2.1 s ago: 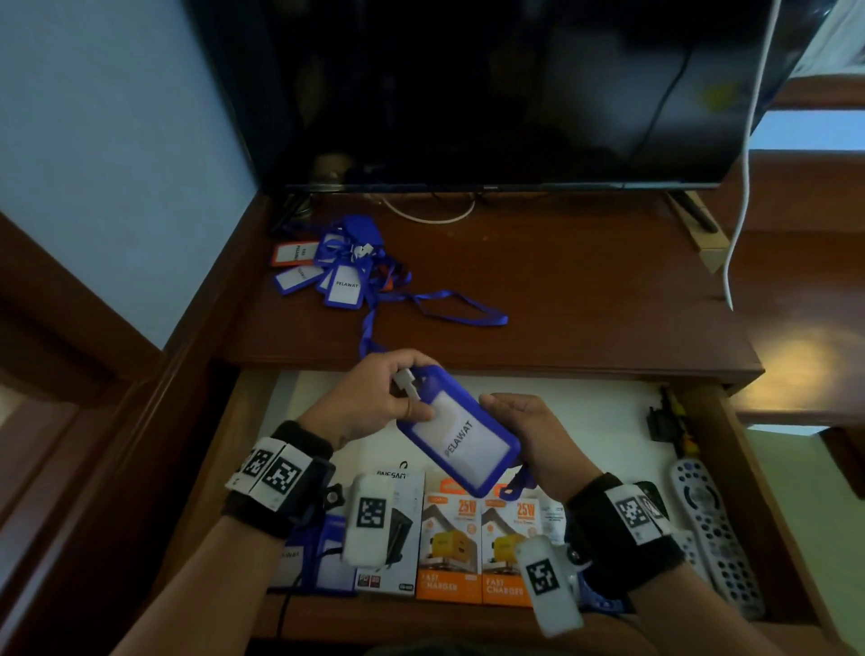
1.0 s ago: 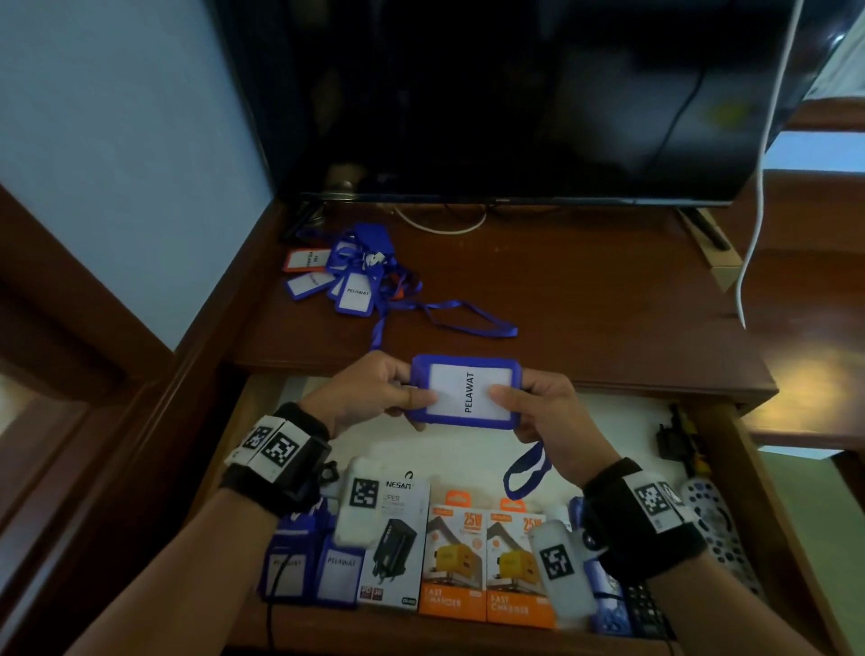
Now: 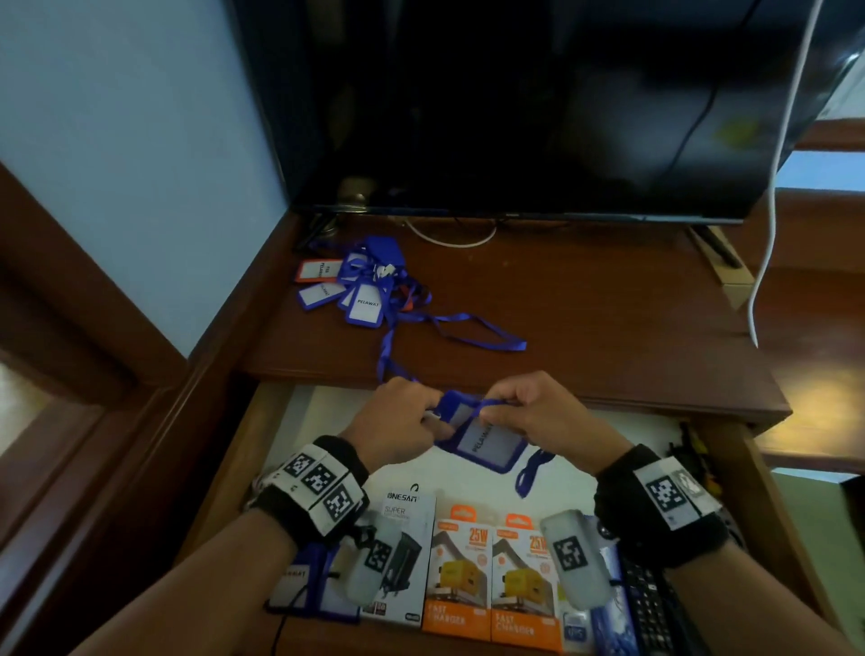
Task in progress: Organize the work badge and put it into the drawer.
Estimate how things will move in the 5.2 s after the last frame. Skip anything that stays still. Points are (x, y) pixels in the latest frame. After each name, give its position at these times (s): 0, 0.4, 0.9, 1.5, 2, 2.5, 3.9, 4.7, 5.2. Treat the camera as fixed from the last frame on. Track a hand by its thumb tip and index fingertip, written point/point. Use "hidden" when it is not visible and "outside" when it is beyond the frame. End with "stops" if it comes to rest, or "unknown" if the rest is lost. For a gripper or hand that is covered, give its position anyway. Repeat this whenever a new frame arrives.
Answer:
blue PELAWAT badge with lanyard: (481, 433) (495, 431) (456, 328) (463, 407) (483, 445) (474, 359) (327, 567) (343, 565) (343, 565)
blue PELAWAT badge with lanyard: (368, 303) (368, 303) (368, 303) (368, 303) (368, 303) (368, 303) (340, 300) (360, 331) (369, 324)
left hand: (444, 430)/(431, 435) (455, 424)/(459, 420) (427, 347)/(434, 343) (435, 407)/(432, 407) (434, 437)/(444, 433) (445, 385)/(455, 366) (334, 530)/(331, 526) (326, 363)/(319, 343) (335, 355)/(325, 332)
right hand: (480, 411)/(484, 425) (482, 391)/(496, 412) (461, 383)/(470, 414) (454, 381)/(459, 407) (477, 394)/(488, 414) (465, 403)/(465, 414) (341, 332)/(349, 298) (367, 394)/(374, 352) (396, 360)/(393, 344)

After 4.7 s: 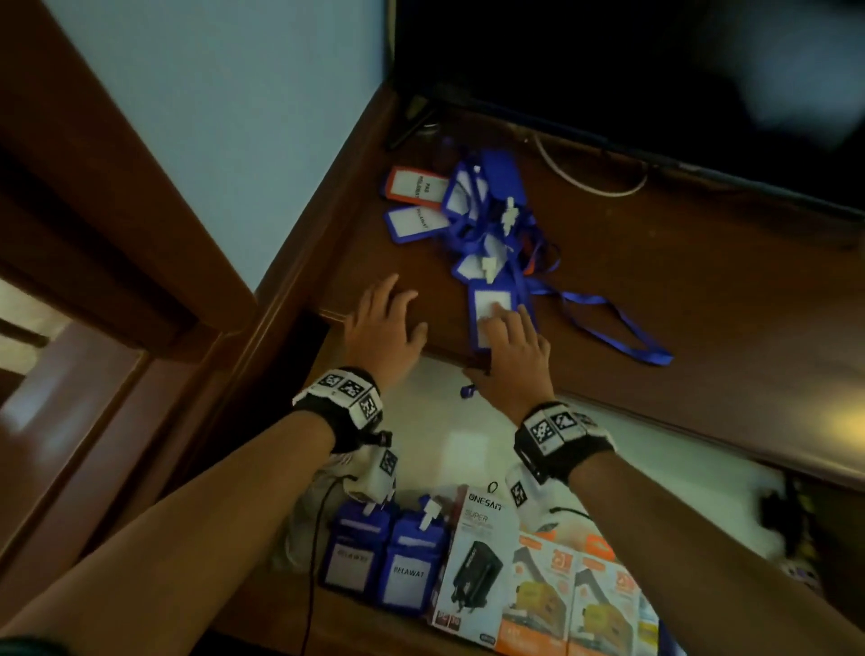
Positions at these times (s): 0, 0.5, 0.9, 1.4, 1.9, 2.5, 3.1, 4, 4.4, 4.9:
blue PELAWAT badge with lanyard: (493, 311) (523, 316) (694, 340) outside outside outside outside outside outside outside
left hand: (422, 326)/(413, 295) (432, 317)/(422, 281) (433, 314)/(423, 278) (473, 353)/(448, 315) (680, 468)/(687, 495) (661, 518)/(665, 507) (652, 540)/(661, 526) (600, 535)/(598, 486) (590, 539)/(582, 510) (597, 624)/(583, 597)
right hand: (465, 374)/(482, 324) (521, 352)/(520, 329) (697, 329)/(706, 335) outside (807, 527)/(813, 505) (727, 543)/(721, 515) (661, 569)/(639, 518) (635, 563)/(616, 565) (623, 554)/(624, 579) (621, 588)/(630, 599)

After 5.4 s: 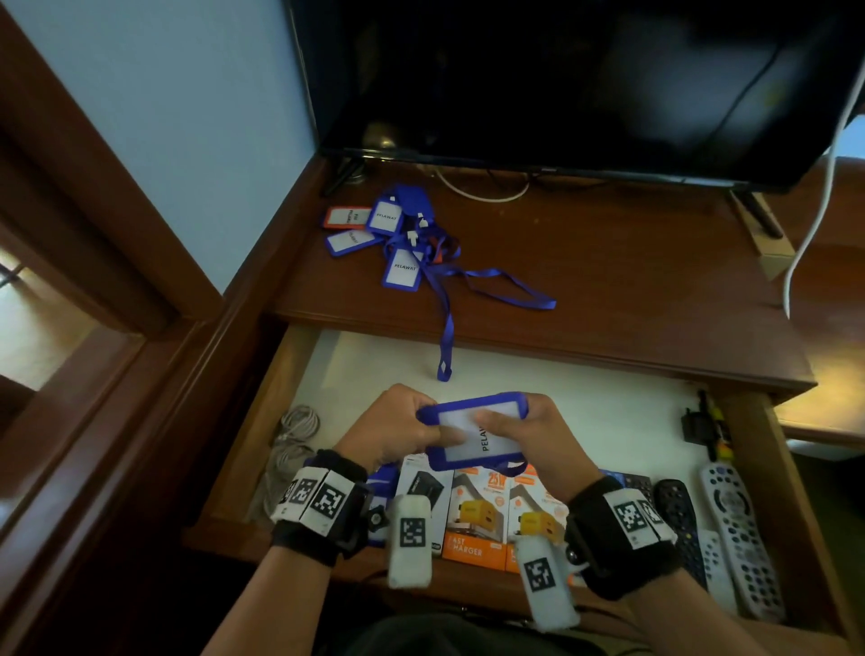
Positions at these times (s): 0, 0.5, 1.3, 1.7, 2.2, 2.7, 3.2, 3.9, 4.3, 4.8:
blue PELAWAT badge with lanyard: (474, 431) (483, 410) (481, 389) (499, 419) (491, 337) (463, 363) (483, 437) (462, 363) (394, 331) (333, 376)
left hand: (465, 431)/(456, 427) (461, 416)/(463, 425) (470, 394)/(472, 401) (473, 413)/(475, 415) (458, 349)/(470, 354) (436, 375)/(438, 381) (461, 425)/(455, 428) (424, 364)/(439, 358) (365, 340)/(380, 333) (323, 379)/(332, 373)
right hand: (472, 410)/(476, 415) (481, 394)/(486, 398) (485, 370)/(479, 387) (510, 380)/(511, 395) (491, 387)/(498, 406) (462, 405)/(464, 427) (474, 394)/(487, 415) (448, 341)/(427, 357) (384, 349)/(384, 355) (389, 327)/(383, 331)

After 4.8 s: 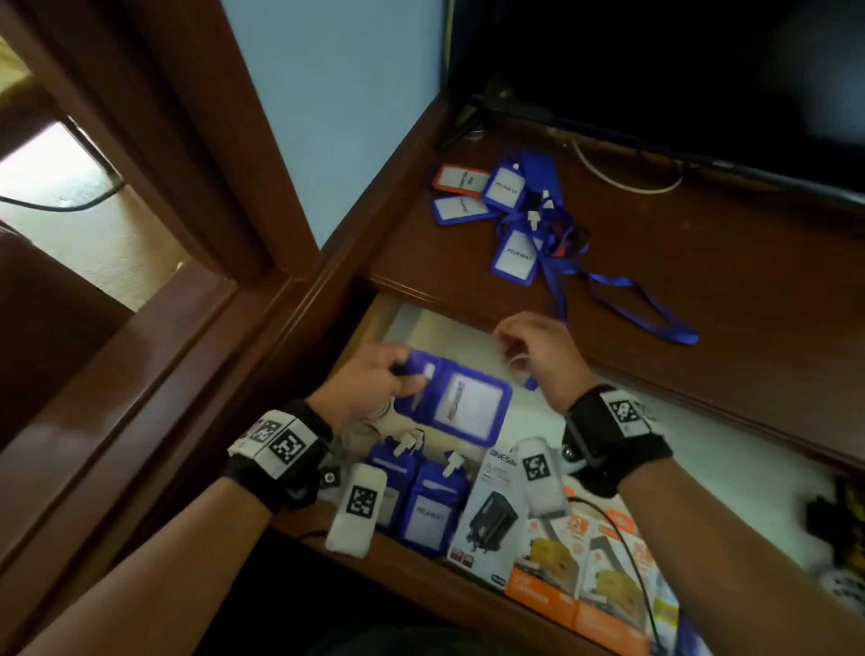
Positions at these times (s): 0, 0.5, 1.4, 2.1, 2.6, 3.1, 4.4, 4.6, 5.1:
blue PELAWAT badge with lanyard: (454, 399) (375, 451) (388, 492) (424, 492) stops
blue PELAWAT badge with lanyard: (518, 254) (515, 253) (558, 315) (782, 366) outside (693, 424) (661, 530) (650, 535) (648, 514)
left hand: (420, 378)/(432, 374) (395, 440)/(384, 440) (414, 465)/(422, 425) (617, 347)/(623, 345) (514, 277)/(515, 267) (697, 375)/(690, 395) (725, 526)/(730, 503) (698, 523)/(719, 514) (723, 515)/(750, 508)
right hand: (502, 331)/(496, 336) (473, 303)/(507, 259) (563, 347)/(555, 329) outside/(863, 375) outside (733, 473)/(721, 457) (783, 442)/(801, 472) (782, 442)/(824, 484) (737, 444)/(784, 486)

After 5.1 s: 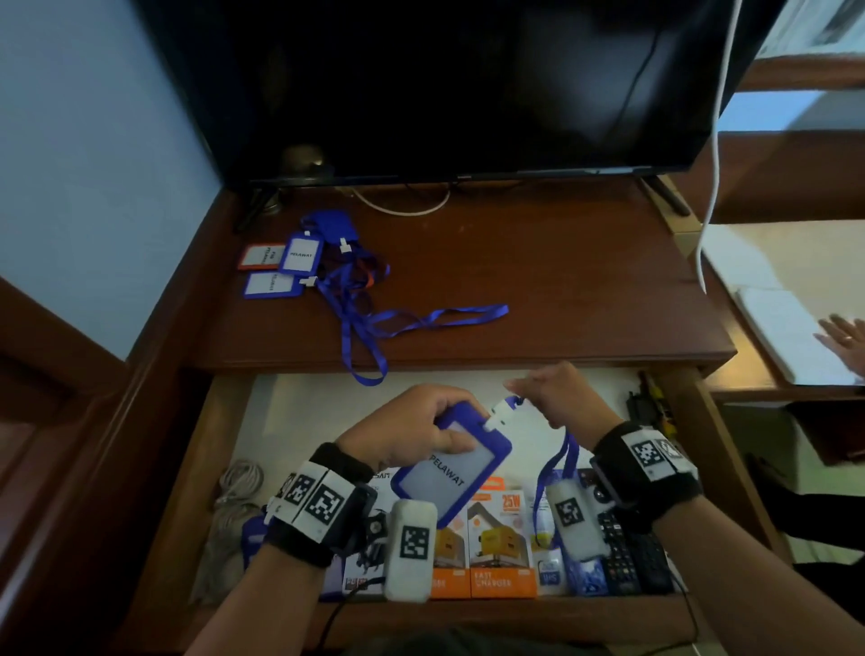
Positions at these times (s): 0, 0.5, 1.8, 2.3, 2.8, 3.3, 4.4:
blue PELAWAT badge with lanyard: (451, 465) (438, 456) (487, 410) (490, 424) (467, 395) (482, 420) (476, 388)
left hand: (479, 440)/(489, 425) (462, 429)/(469, 413) (446, 385)/(445, 373) (475, 428)/(468, 433) (441, 411)/(448, 413) (461, 435)/(472, 436) (447, 400)/(453, 407)
right hand: (505, 381)/(536, 398) (470, 392)/(496, 408) (489, 406)/(513, 410) (486, 407)/(509, 412) (473, 414)/(483, 434) (467, 397)/(462, 430) (470, 420)/(475, 427)

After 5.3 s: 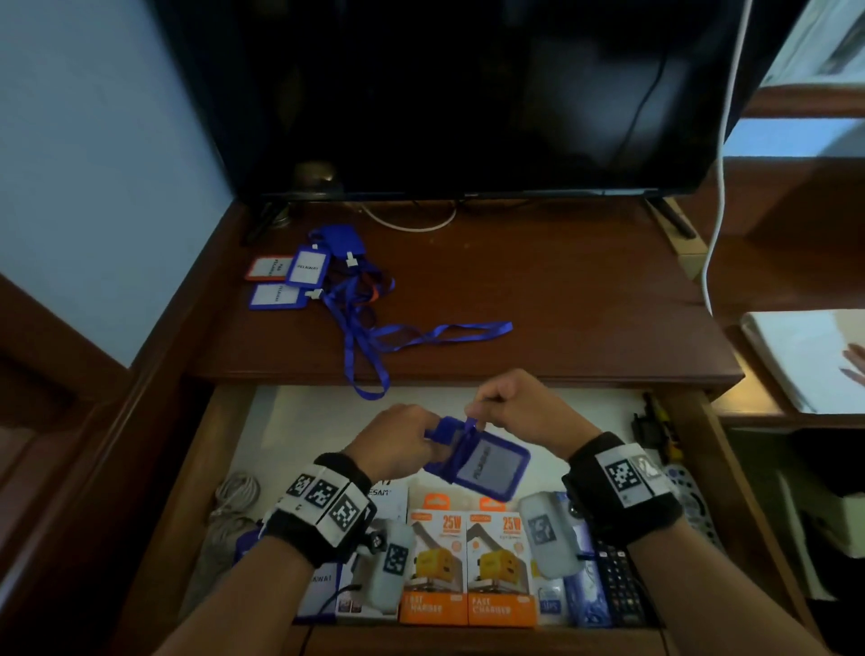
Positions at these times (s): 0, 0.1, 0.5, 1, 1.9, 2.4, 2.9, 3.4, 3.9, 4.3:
blue PELAWAT badge with lanyard: (478, 460) (479, 462) (455, 370) (370, 339) (267, 538) (295, 558) (303, 549) stops
blue PELAWAT badge with lanyard: (308, 268) (308, 268) (308, 268) (308, 268) (308, 268) (307, 265) (318, 283) (337, 289) (388, 280) (492, 250)
left hand: (451, 451)/(444, 456) (445, 454)/(449, 456) (423, 380)/(435, 363) (347, 360)/(360, 344) (287, 513)/(266, 504) (316, 541)/(312, 520) (319, 492)/(319, 483) (309, 392)/(296, 346) (300, 407)/(300, 349) (290, 401)/(302, 348)
right hand: (464, 406)/(478, 429) (469, 402)/(480, 424) (447, 359)/(440, 371) (367, 376)/(364, 378) (300, 299)/(311, 310) (291, 316)/(286, 282) (305, 311)/(318, 287) (297, 272)/(316, 273) (385, 281)/(374, 263) (479, 255)/(453, 233)

